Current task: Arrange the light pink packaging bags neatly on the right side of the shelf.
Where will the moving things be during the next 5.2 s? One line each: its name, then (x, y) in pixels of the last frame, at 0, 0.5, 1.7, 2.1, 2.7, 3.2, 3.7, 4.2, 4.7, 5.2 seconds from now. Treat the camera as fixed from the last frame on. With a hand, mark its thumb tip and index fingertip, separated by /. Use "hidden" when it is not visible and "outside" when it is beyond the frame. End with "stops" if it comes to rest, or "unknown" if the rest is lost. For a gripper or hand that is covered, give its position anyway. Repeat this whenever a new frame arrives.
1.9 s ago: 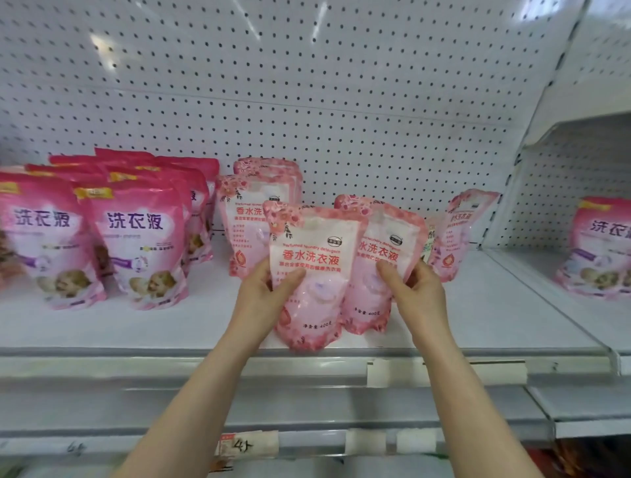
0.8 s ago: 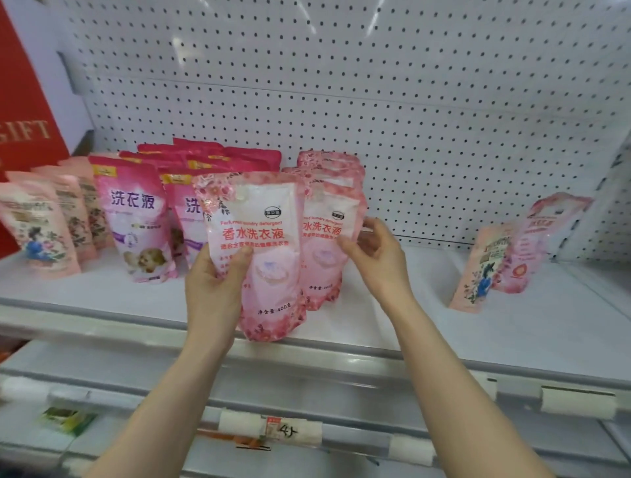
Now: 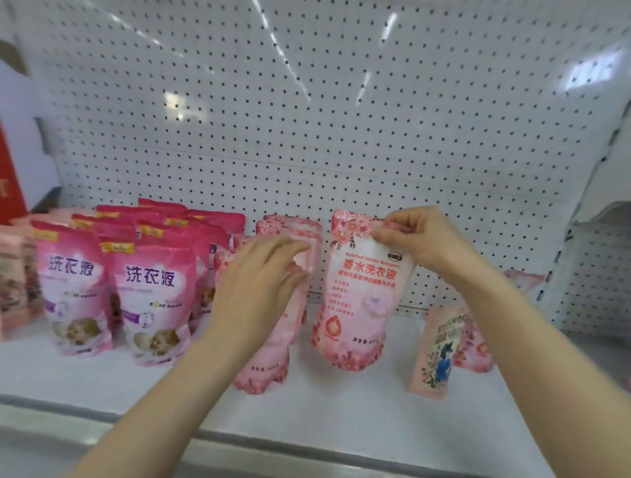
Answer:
light pink detergent pouch: (363, 291) (356, 287) (349, 296) stops
light pink detergent pouch: (264, 330) (267, 324) (252, 314) stops
light pink detergent pouch: (485, 335) (485, 335) (485, 335) (510, 325) outside outside outside outside outside outside
small peach pouch with blue figure: (440, 351) (440, 351) (446, 347) (433, 345) (486, 338) (505, 344) stops
left hand: (305, 269)/(301, 250) (301, 265)/(289, 272) (450, 367)/(434, 334) (429, 362)/(418, 346) (485, 353)/(461, 317) outside/(610, 349) (614, 403)/(581, 371) outside/(601, 371) outside/(611, 371) outside/(604, 370)
right hand: (373, 231)/(380, 242) (364, 246)/(368, 255) (525, 329)/(549, 306) (507, 321)/(501, 317) (620, 355)/(618, 343) outside outside outside outside outside

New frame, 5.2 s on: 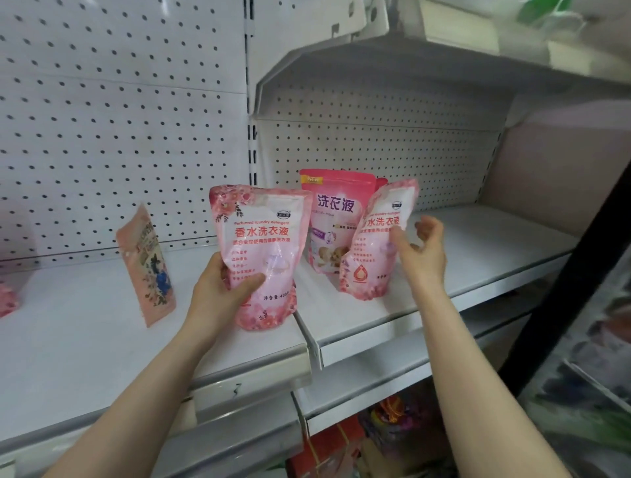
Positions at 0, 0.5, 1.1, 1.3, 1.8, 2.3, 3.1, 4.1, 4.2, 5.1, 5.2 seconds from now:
light pink detergent pouch: (6, 299) (6, 299) (6, 299) (6, 299) (6, 299) (6, 299) (6, 299) (6, 299) outside outside outside
light pink detergent pouch: (261, 256) (248, 254) outside outside outside outside outside outside stops
light pink detergent pouch: (379, 239) (358, 241) (86, 274) outside outside outside outside outside outside outside outside
left hand: (259, 276)/(245, 256) (246, 277)/(228, 255) outside outside outside outside outside outside outside outside outside
right hand: (397, 227)/(415, 221) (359, 232)/(363, 230) (16, 261)/(31, 242) outside outside outside outside outside outside outside outside

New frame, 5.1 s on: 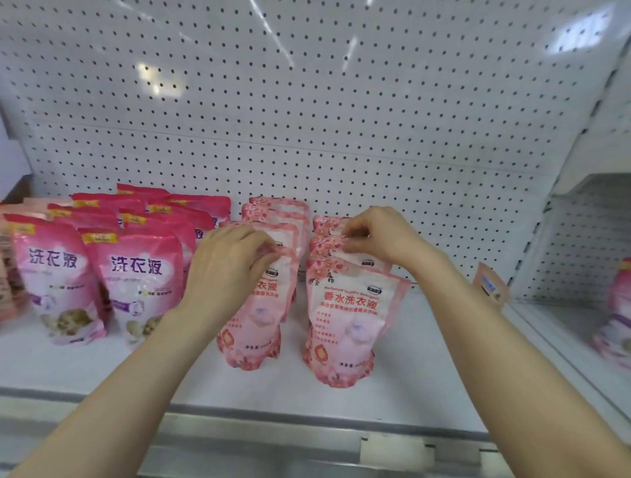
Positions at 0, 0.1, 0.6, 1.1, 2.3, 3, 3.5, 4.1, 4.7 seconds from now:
light pink detergent pouch: (256, 307) (259, 311) (255, 287) stops
hot pink detergent pouch: (617, 315) (617, 315) (617, 315) (617, 315) (581, 331) (302, 419) (56, 386) (46, 303) (16, 308)
hot pink detergent pouch: outside outside outside outside outside (470, 427) (229, 372) (122, 321) (41, 322)
left hand: (277, 255)/(268, 251) (271, 256)/(269, 244) (438, 366)/(448, 350) (626, 367)/(610, 332) (630, 356)/(586, 323) (328, 469)/(281, 417) (62, 403)/(16, 373) (36, 312)/(10, 279) outside
right hand: (342, 249)/(343, 245) (355, 240)/(352, 233) (576, 372)/(563, 355) outside outside (472, 377)/(475, 377) (242, 330)/(244, 326) (149, 288)/(145, 291) (73, 277)/(100, 238)

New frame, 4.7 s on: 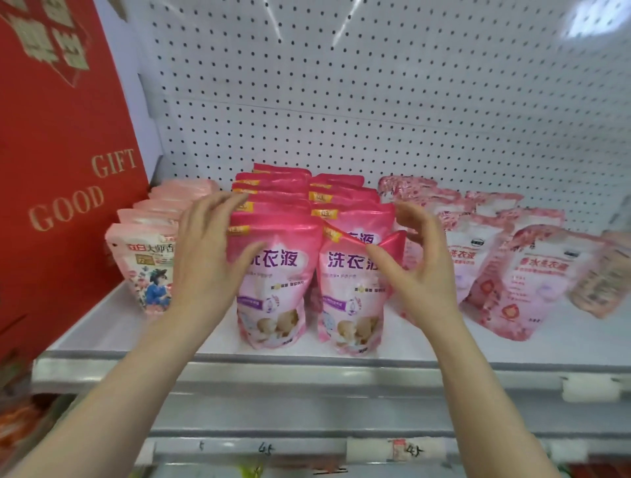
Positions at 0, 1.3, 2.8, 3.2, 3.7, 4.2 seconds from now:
small peach pouch with blue figure: (604, 278) (604, 278) (614, 279) (599, 304) (605, 316) (492, 355)
left hand: (265, 239)/(241, 194) (273, 218)/(279, 206) (604, 329)/(600, 307) (606, 318)/(597, 306) (584, 333)/(586, 323) (363, 358)/(360, 332)
right hand: (369, 247)/(390, 211) (359, 236)/(359, 229) outside outside/(627, 273) outside (501, 302)/(528, 300)

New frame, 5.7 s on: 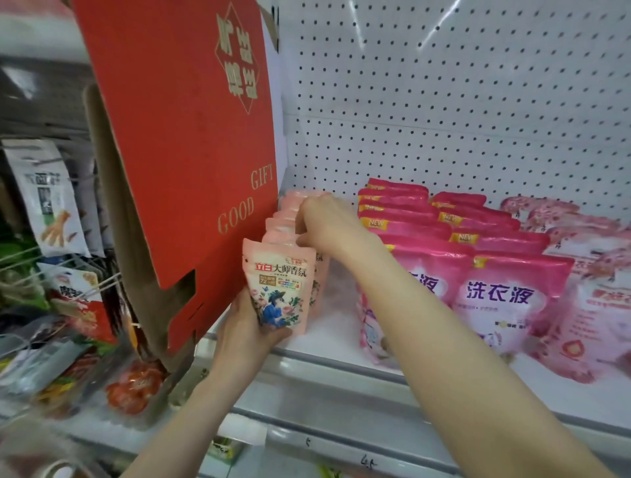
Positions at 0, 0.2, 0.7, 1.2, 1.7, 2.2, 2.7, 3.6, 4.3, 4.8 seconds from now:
small peach pouch with blue figure: (279, 287) (281, 288) (289, 291) stops
hot pink detergent pouch: (414, 291) (414, 291) (414, 291) (414, 291) (390, 302) stops
hot pink detergent pouch: (503, 307) (503, 307) (503, 307) (503, 307) (492, 318) (489, 320) stops
left hand: (291, 332)/(260, 284) (292, 333)/(264, 283) (294, 294)/(275, 244) (322, 254)/(322, 230) (394, 254)/(394, 248) (392, 220)/(395, 210) (393, 210)/(395, 206) (381, 205)/(386, 200) (427, 193)/(429, 193) (471, 254)/(453, 249)
right hand: (304, 233)/(298, 222) (300, 229)/(295, 223) (378, 224)/(376, 217) (404, 248)/(407, 233) (518, 275)/(532, 280) (513, 239)/(506, 234) (494, 223)/(484, 215) (479, 207)/(470, 205) (467, 182)/(469, 183) (505, 254)/(511, 259)

